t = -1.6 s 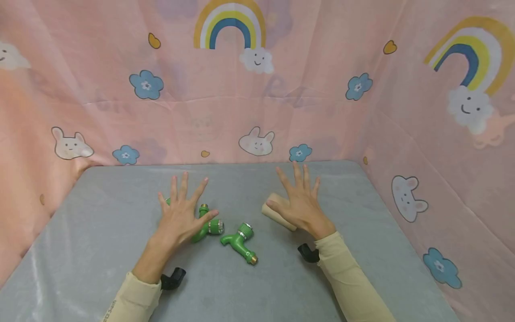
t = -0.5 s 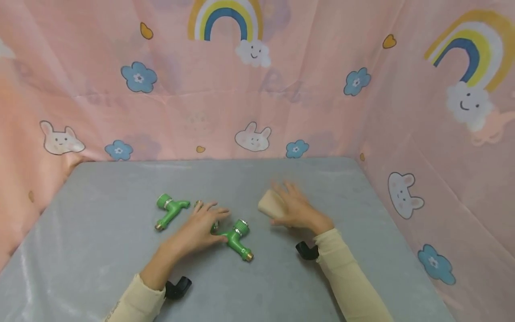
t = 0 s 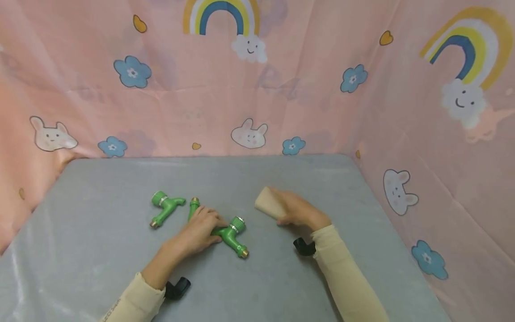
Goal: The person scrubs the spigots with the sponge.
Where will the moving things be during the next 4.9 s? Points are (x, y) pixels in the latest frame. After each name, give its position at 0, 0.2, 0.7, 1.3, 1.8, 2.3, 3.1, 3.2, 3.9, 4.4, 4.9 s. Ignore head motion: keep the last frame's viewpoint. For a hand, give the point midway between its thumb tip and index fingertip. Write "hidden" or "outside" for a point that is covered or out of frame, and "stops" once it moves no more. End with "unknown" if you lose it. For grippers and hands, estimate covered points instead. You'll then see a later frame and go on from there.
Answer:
beige sponge: (270, 203) (270, 204) (267, 188) (241, 193) (242, 189) (243, 188) (245, 187) (240, 191) (241, 190) (240, 193) (244, 189)
green spigot: (231, 237) (231, 236) (230, 217) (229, 211) (224, 207) (219, 204) (218, 206) (217, 207) (211, 205) (214, 207) (217, 198)
left hand: (232, 232) (233, 230) (231, 214) (228, 202) (223, 195) (218, 193) (220, 193) (219, 192) (213, 189) (220, 191) (228, 197)
right hand: (280, 204) (282, 205) (278, 190) (253, 198) (254, 196) (254, 195) (256, 192) (252, 196) (252, 196) (249, 199) (254, 195)

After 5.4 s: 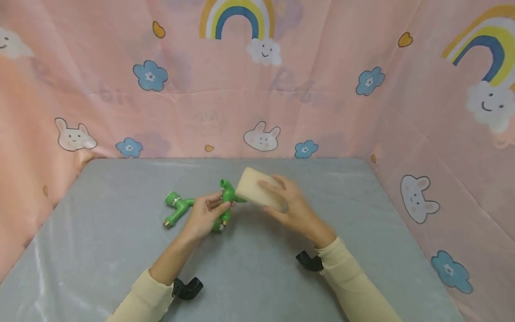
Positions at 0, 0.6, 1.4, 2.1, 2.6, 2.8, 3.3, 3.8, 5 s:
beige sponge: (259, 189) (268, 194) (265, 196) (256, 195) (271, 190) (260, 197) (271, 192) (271, 194) (258, 193)
green spigot: (229, 197) (234, 198) (235, 198) (233, 210) (233, 203) (228, 205) (231, 199) (239, 203) (246, 213)
left hand: (237, 196) (239, 197) (242, 200) (246, 205) (241, 204) (241, 203) (238, 203) (242, 207) (250, 216)
right hand: (269, 195) (278, 196) (275, 198) (270, 199) (279, 196) (272, 202) (280, 199) (280, 198) (268, 198)

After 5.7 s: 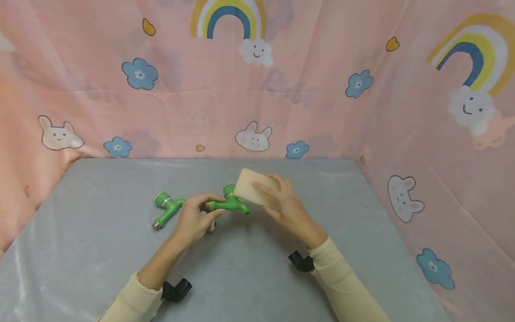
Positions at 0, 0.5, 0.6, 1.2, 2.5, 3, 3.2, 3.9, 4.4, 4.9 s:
beige sponge: (256, 188) (250, 188) (255, 186) (250, 188) (243, 194) (259, 186) (255, 185) (261, 184) (242, 189) (231, 198)
green spigot: (231, 203) (231, 204) (231, 200) (232, 206) (223, 205) (224, 202) (225, 203) (221, 199) (222, 206) (213, 213)
left hand: (234, 206) (235, 206) (234, 206) (234, 202) (230, 193) (227, 192) (227, 190) (226, 193) (235, 199) (242, 207)
right hand: (266, 195) (263, 192) (264, 192) (261, 193) (251, 199) (264, 191) (264, 189) (268, 186) (253, 195) (242, 204)

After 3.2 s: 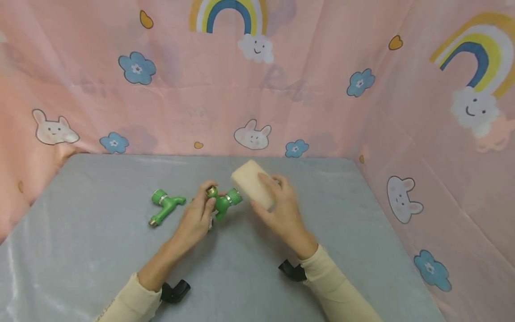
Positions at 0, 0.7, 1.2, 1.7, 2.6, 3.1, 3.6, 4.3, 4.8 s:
beige sponge: (253, 184) (259, 183) (240, 189) (229, 197) (242, 188) (248, 193) (265, 187) (269, 182) (247, 189)
green spigot: (223, 202) (219, 198) (220, 205) (211, 212) (222, 199) (219, 195) (216, 193) (213, 192) (215, 197)
left hand: (225, 189) (224, 192) (233, 199) (240, 207) (234, 205) (228, 200) (219, 194) (219, 192) (224, 198)
right hand: (262, 189) (266, 185) (252, 195) (241, 204) (253, 195) (260, 197) (274, 191) (278, 186) (257, 195)

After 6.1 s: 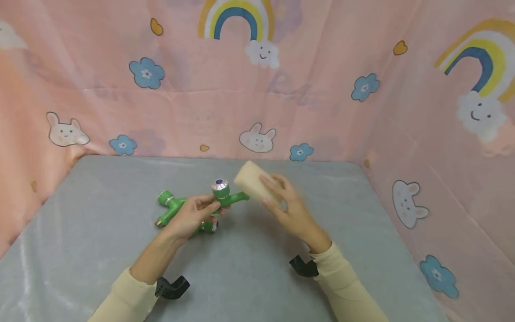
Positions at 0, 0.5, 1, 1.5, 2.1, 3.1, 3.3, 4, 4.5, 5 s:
beige sponge: (257, 183) (269, 185) (270, 190) (265, 183) (236, 198) (268, 181) (261, 184) (263, 177) (271, 177) (274, 175)
green spigot: (225, 197) (230, 200) (233, 208) (228, 199) (216, 197) (228, 196) (228, 197) (231, 199) (231, 199) (244, 219)
left hand: (231, 200) (233, 203) (238, 208) (234, 198) (236, 202) (234, 202) (236, 201) (238, 205) (238, 208) (248, 224)
right hand: (271, 187) (278, 187) (280, 189) (275, 186) (248, 204) (280, 182) (275, 182) (273, 184) (279, 182) (284, 180)

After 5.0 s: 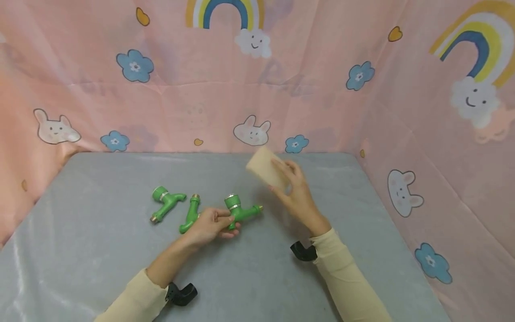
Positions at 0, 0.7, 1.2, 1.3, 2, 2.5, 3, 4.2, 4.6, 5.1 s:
beige sponge: (268, 169) (263, 174) (261, 176) (259, 177) (260, 177) (259, 179) (258, 180) (236, 193) (259, 176) (259, 176)
green spigot: (192, 216) (192, 216) (192, 216) (192, 216) (192, 216) (188, 219) (195, 215) (205, 199) (212, 194) (211, 192)
left hand: (243, 218) (238, 216) (233, 211) (231, 208) (206, 192) (198, 224) (204, 217) (223, 196) (220, 194) (218, 191)
right hand: (278, 173) (275, 178) (272, 180) (271, 180) (270, 181) (270, 182) (269, 183) (247, 199) (266, 182) (267, 180)

